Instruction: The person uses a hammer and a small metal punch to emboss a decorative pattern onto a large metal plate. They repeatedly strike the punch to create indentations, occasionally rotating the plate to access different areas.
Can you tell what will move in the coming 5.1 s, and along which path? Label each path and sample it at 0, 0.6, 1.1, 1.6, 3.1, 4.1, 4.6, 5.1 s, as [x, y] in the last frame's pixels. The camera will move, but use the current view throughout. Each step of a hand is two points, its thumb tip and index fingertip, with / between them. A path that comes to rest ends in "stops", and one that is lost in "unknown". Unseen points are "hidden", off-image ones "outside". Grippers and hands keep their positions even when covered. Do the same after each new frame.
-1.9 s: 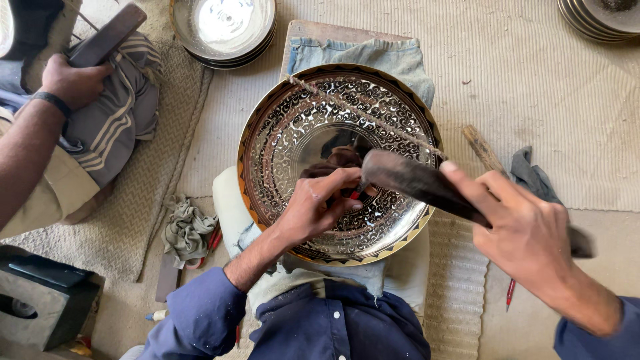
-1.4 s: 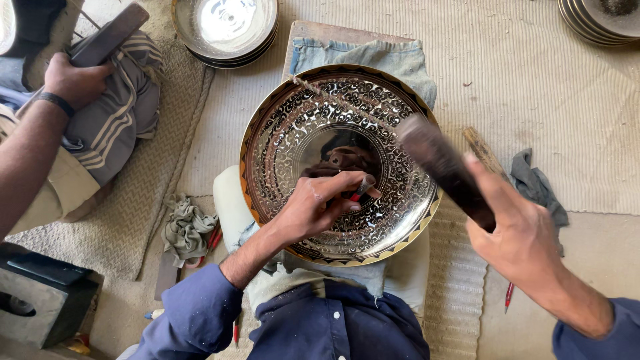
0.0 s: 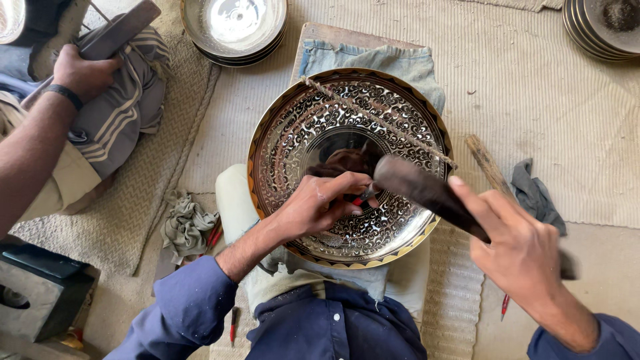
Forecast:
dark wooden mallet stick: [462, 210] [457, 211] [461, 197] [456, 215] [466, 214] [462, 224] [443, 241] [457, 234]
left hand: [358, 210]/[369, 181] [356, 208]/[370, 179] [355, 211]/[370, 182] [353, 211]/[369, 184] [348, 210]/[374, 189] [347, 213]/[377, 191] [350, 215]/[381, 193] [348, 217]/[378, 196]
right hand: [477, 225]/[469, 173] [465, 225]/[462, 173] [465, 224]/[463, 171] [465, 231]/[464, 178] [458, 240]/[470, 191] [452, 249]/[469, 202] [448, 256]/[478, 210] [444, 262]/[464, 214]

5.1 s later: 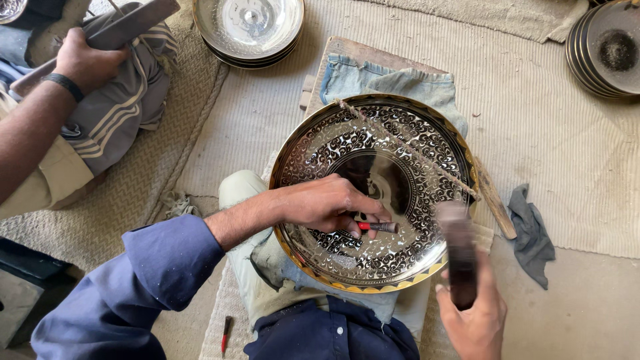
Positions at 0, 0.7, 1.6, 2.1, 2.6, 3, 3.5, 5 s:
large engraved metal plate: [374, 192] [374, 192] [374, 192] [374, 192] [374, 192] [374, 192] [374, 192] [370, 214]
dark wooden mallet stick: [460, 262] [453, 264] [444, 264] [462, 264] [441, 263] [451, 271] [429, 307] [428, 346]
small metal punch with red band: [378, 227] [379, 226] [377, 225] [375, 223] [375, 223] [378, 212] outside [265, 178]
left hand: [359, 239]/[391, 221] [361, 238]/[396, 220] [357, 232]/[391, 221] [354, 232]/[387, 220] [353, 229]/[386, 222] [360, 221]/[397, 210] outside [275, 183]/[251, 197]
right hand: [444, 288]/[469, 244] [445, 287]/[476, 246] [447, 284]/[480, 247] [444, 285]/[476, 248] [445, 287]/[471, 251] [449, 293]/[478, 262] [426, 309]/[431, 293] [471, 245]/[481, 215]

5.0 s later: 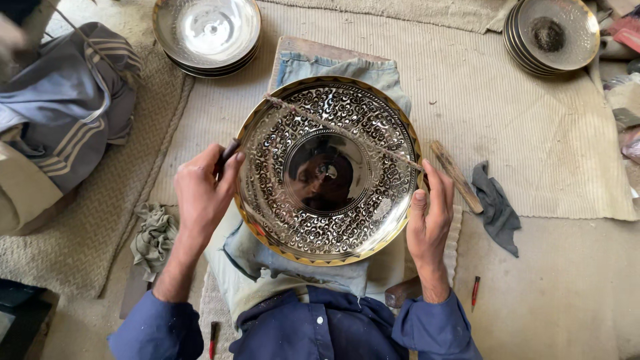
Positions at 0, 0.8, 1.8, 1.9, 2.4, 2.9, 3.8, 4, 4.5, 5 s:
dark wooden mallet stick: [402, 294] [402, 294] [452, 239] [474, 219] [478, 179] [467, 143] [468, 146] [468, 141] [472, 153] [464, 150]
small metal punch with red band: [229, 153] [232, 199] [367, 201] [368, 197] [368, 196] [371, 196] [373, 201] stops
left hand: [239, 156]/[218, 172] [237, 190]/[239, 199] [380, 216]/[372, 189] [380, 217]/[369, 188] [380, 214]/[366, 185] [380, 211]/[367, 180] [381, 215]/[367, 185] [379, 215]/[370, 183] [380, 221]/[367, 191] [380, 219]/[373, 182]
right hand: [419, 188]/[427, 162] [426, 139]/[418, 136] [434, 272]/[447, 262] [455, 267]/[466, 242] [473, 251]/[474, 214] [467, 208]/[470, 162] [494, 200]/[435, 159] [481, 197]/[435, 150] [490, 206]/[433, 163] [471, 206]/[429, 153]

